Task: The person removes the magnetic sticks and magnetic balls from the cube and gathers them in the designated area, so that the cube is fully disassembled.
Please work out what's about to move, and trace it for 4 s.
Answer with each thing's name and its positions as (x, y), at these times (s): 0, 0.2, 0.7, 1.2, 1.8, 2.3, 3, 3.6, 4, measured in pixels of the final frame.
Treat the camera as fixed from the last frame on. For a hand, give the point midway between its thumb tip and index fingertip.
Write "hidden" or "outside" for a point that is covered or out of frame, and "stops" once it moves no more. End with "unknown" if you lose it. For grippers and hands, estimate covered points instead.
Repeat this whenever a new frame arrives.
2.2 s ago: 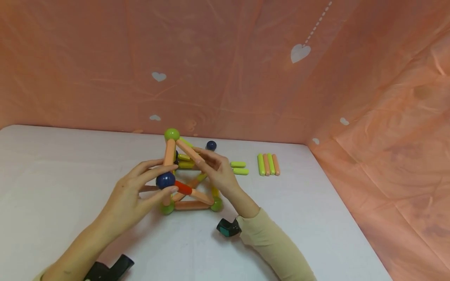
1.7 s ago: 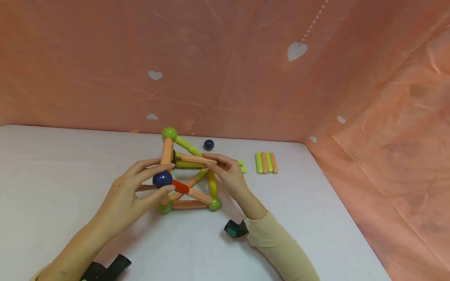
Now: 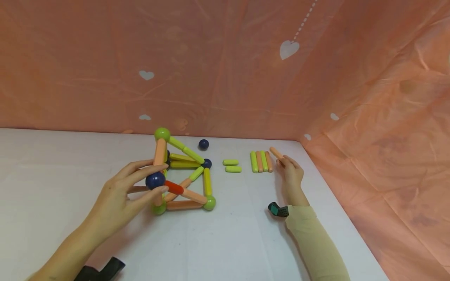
magnetic stick-and-ball cube frame: (179, 174) (180, 174) (179, 174) (180, 174) (180, 174) (178, 179) (177, 181) (176, 182) (168, 183)
dark blue magnetic ball: (155, 180) (155, 181) (156, 181) (156, 181) (156, 182) (160, 190) (177, 196) (159, 196) (140, 196)
short red magnetic stick: (174, 187) (174, 187) (174, 187) (174, 187) (174, 187) (178, 194) (193, 196) (178, 198) (161, 200)
long peach magnetic stick: (195, 197) (195, 197) (195, 197) (195, 197) (195, 197) (198, 199) (208, 194) (198, 199) (184, 205)
long peach magnetic stick: (158, 200) (158, 200) (158, 200) (158, 200) (158, 200) (162, 209) (176, 212) (162, 214) hidden
left hand: (164, 179) (162, 180) (163, 179) (164, 179) (164, 180) (167, 190) (171, 189) (162, 187) (151, 191)
right hand: (280, 157) (281, 159) (275, 160) (263, 158) (207, 192) (204, 199) (210, 194) (203, 201) (198, 199)

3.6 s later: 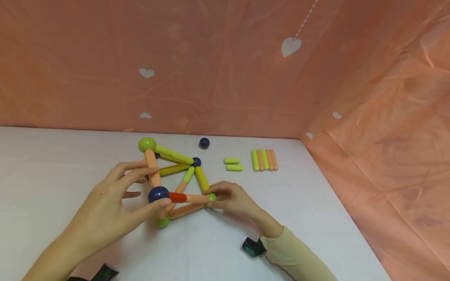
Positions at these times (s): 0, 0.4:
dark blue magnetic ball: (159, 196) (139, 196)
short red magnetic stick: (178, 197) (161, 200)
long peach magnetic stick: (198, 199) (184, 204)
left hand: (162, 186) (151, 191)

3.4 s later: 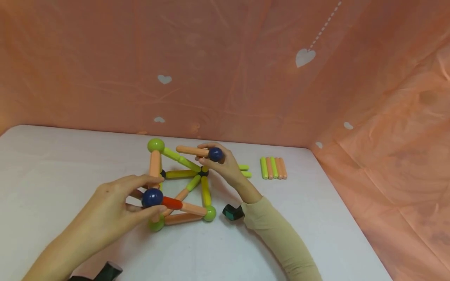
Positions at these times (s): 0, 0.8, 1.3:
left hand: (161, 196) (163, 188) (165, 187)
right hand: (195, 154) (194, 147) (213, 160)

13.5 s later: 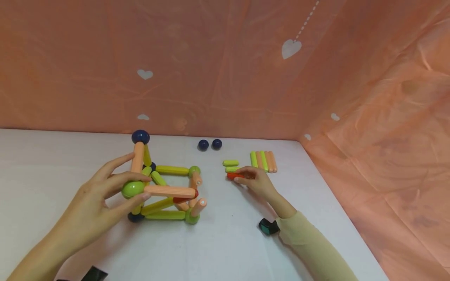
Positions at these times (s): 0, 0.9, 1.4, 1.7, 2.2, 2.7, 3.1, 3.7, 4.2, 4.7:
long peach magnetic stick: (197, 179) (197, 179) (198, 171) (206, 156) (211, 152) (250, 157) (268, 157) (281, 156) (278, 160) (280, 161)
right hand: (232, 177) (203, 178) (191, 172) (198, 156) (206, 152) (244, 156) (263, 156) (278, 155) (278, 157) (242, 173)

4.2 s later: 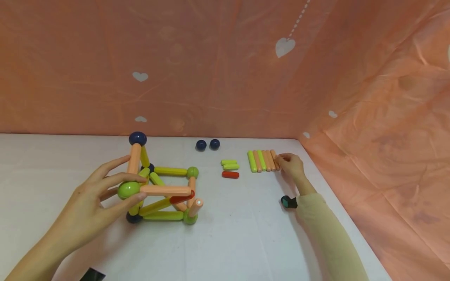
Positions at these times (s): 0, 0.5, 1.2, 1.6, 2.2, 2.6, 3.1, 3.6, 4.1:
magnetic stick-and-ball cube frame: (158, 187) (158, 186) (158, 186) (158, 185) (162, 178) stops
long peach magnetic stick: (195, 208) (195, 208) (195, 208) (195, 203) (204, 182) (207, 179) (235, 162) (267, 153) (279, 153)
left hand: (143, 191) (142, 191) (141, 191) (143, 190) (150, 182) (148, 179) stops
right hand: (276, 156) (239, 173) (196, 207) (189, 216) (198, 194) (198, 190) (230, 172) (265, 156) (278, 157)

